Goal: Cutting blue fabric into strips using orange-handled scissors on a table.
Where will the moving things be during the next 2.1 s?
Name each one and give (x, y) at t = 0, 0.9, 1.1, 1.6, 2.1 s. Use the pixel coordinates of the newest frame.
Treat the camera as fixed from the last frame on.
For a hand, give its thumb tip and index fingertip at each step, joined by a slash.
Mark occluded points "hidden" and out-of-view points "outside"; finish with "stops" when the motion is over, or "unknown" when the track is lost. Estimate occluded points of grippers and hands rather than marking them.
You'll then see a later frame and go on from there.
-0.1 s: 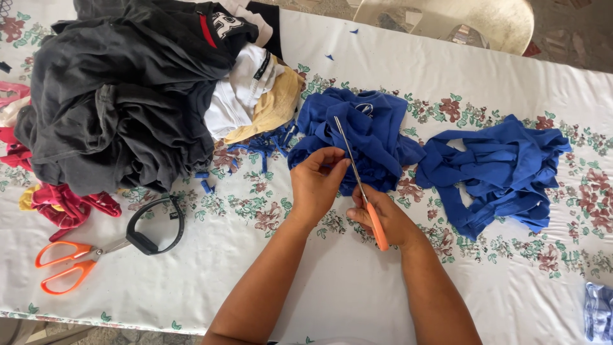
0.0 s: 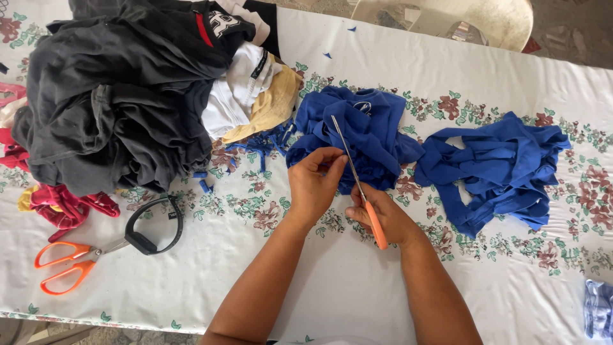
orange-handled scissors: (360, 189) (380, 180) (413, 165) stops
left hand: (345, 158)/(341, 153) (321, 144)/(318, 144) (352, 163)/(349, 163) (360, 171)/(352, 162) (362, 170)/(348, 160)
right hand: (346, 211)/(357, 206) (374, 201)/(357, 190) (373, 181)/(383, 155) (370, 178)/(385, 153) (375, 178)/(387, 159)

